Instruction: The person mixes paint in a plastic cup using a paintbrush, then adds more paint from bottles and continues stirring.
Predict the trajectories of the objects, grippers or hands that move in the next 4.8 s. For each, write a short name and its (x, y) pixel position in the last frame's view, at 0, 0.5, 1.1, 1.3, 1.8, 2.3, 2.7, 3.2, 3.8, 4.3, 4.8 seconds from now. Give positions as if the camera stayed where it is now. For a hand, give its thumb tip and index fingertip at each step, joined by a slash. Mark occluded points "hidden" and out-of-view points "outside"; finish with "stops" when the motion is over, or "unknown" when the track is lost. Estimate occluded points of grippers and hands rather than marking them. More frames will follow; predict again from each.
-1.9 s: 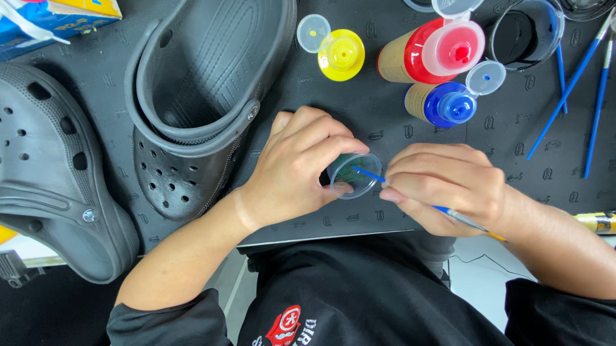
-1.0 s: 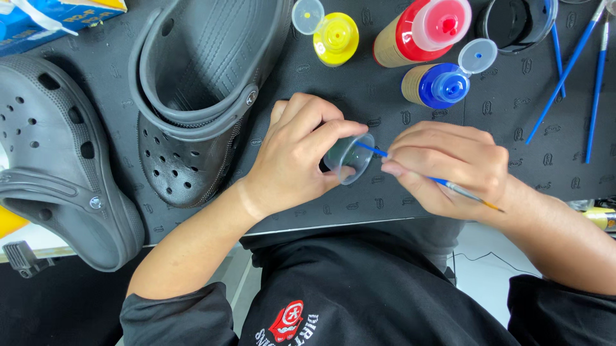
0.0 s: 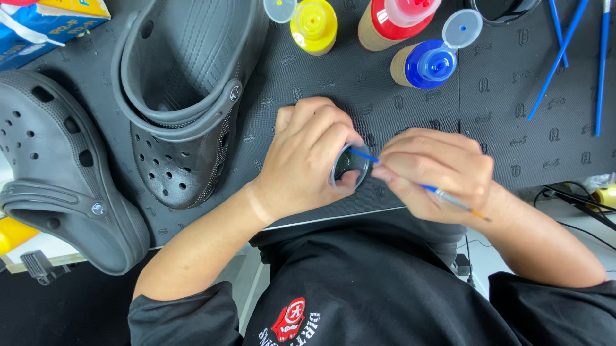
blue-handled paintbrush: (421, 185) (421, 187) (428, 190) (429, 191) (419, 197) (411, 198) (418, 191) (426, 192) (417, 201) (423, 188) (457, 171)
left hand: (350, 173)/(355, 143) (351, 190)/(359, 140) (350, 184)/(349, 143) (350, 185)/(349, 143) (350, 184)/(351, 143) (350, 184)/(352, 141) (349, 182)/(353, 142) (350, 184)/(354, 141) (352, 183)/(350, 143) (351, 188)/(350, 144) (358, 188)/(346, 144)
right hand: (377, 167)/(386, 162) (377, 173)/(390, 169) (386, 170)/(394, 168) (385, 169)/(392, 169) (377, 181)/(385, 175) (373, 187)/(381, 179) (377, 175)/(384, 169) (382, 176)/(393, 173) (376, 181)/(389, 185) (382, 170)/(392, 174) (423, 157)/(424, 164)

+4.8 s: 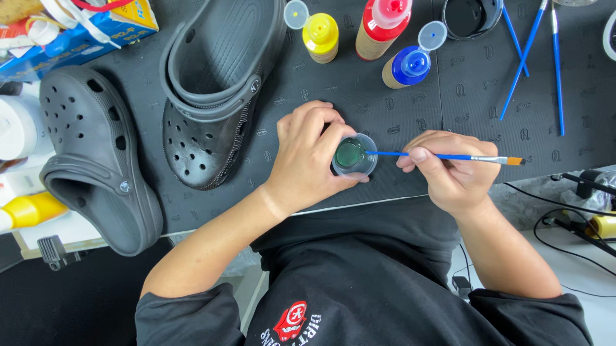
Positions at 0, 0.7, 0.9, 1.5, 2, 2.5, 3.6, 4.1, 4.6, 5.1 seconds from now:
blue-handled paintbrush: (445, 157) (440, 164) (441, 166) (449, 157) (453, 162) (454, 166) (456, 166) (452, 161) stops
yellow flip-cap paint bottle: (321, 37) (321, 37) (321, 37) (326, 126) (334, 151) (337, 150) (341, 149) (331, 151) (329, 113) (335, 127)
left hand: (362, 182)/(352, 137) (323, 122)/(300, 88) (339, 90)/(296, 37) (317, 137)/(319, 110) (323, 155)/(340, 139) (333, 156)/(341, 143) (332, 154)/(348, 138) (326, 162)/(323, 136) (334, 130)/(313, 99) (328, 138)/(331, 111)

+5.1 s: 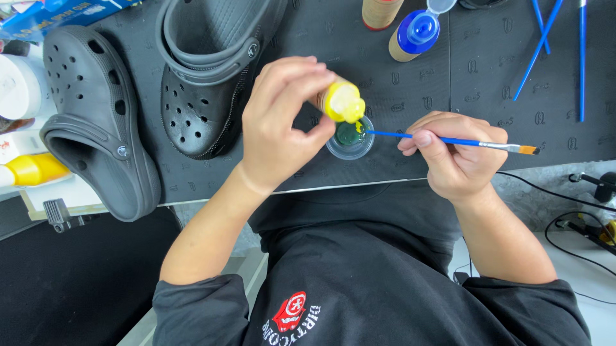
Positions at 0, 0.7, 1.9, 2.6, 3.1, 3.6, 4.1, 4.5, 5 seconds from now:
blue-handled paintbrush: (452, 141) (450, 139) (452, 139) (436, 152) (431, 163) (421, 171) (428, 150) (423, 151) (406, 157)
yellow flip-cap paint bottle: (332, 98) (331, 130) (329, 119) (326, 130) (326, 129) (324, 128) (322, 114) (332, 32) (330, 41)
left hand: (327, 113)/(328, 81) (329, 135)/(343, 119) (316, 139)/(333, 117) (312, 142)/(333, 118) (314, 143)/(332, 119) (314, 143)/(322, 114) (326, 131)/(307, 95) (346, 48)/(321, 10) (357, 153)/(339, 103)
right hand: (421, 127)/(421, 133) (414, 128)/(420, 133) (415, 127)/(422, 132) (392, 140)/(408, 140) (386, 146)/(401, 145) (378, 153)/(398, 149) (384, 140)/(402, 140) (381, 135)/(395, 141) (373, 143)/(385, 146)

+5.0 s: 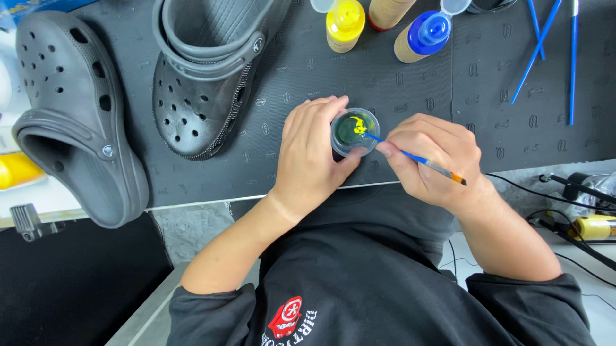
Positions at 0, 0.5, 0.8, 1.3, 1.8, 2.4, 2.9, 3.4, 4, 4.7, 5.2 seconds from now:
clear plastic mixing cup: (354, 132) (360, 140) stops
blue-handled paintbrush: (415, 159) (423, 160) (425, 155) (418, 162) (432, 150) (431, 150) (426, 155) (427, 146) (437, 144) (438, 152) (430, 160)
left hand: (359, 151)/(348, 99) (353, 156)/(368, 107) (354, 157)/(365, 106) (353, 157)/(363, 111) (353, 160)/(365, 111) (352, 160)/(366, 111) (353, 160)/(367, 110) (356, 160)/(366, 112) stops
right hand: (380, 142)/(394, 146) (382, 146)/(398, 144) (383, 141)/(398, 139) (378, 148)/(392, 147) (386, 132)/(398, 134) (388, 135)/(399, 135) (383, 144)/(394, 142) (385, 146)/(396, 140) (397, 137)/(404, 140) (397, 137)/(406, 140) (391, 150)/(400, 151)

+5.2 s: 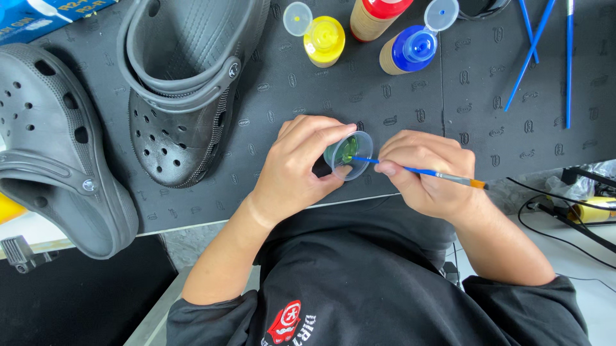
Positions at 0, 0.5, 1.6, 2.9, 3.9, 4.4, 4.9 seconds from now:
right hand: (380, 161)/(388, 162) (381, 152)/(388, 155) (381, 147)/(391, 151) (378, 155)/(388, 154) (374, 165)/(385, 155) (386, 164)/(391, 160) (375, 170)/(383, 166)

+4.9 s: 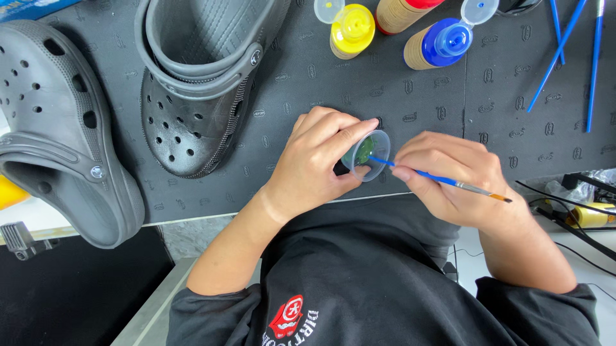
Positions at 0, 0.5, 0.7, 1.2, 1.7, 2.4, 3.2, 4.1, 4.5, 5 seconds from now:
blue-handled paintbrush: (440, 179) (442, 165) (441, 170) (438, 171) (437, 173) (434, 174) (443, 166) (451, 168) (455, 173) (450, 172)
right hand: (396, 168)/(405, 165) (396, 154)/(406, 151) (397, 163)/(403, 156) (395, 161)/(404, 154) (395, 164)/(404, 162) (391, 167)/(402, 164) (396, 156)/(409, 155) (405, 153)/(411, 154) (410, 157)/(415, 159) (404, 157)/(410, 159)

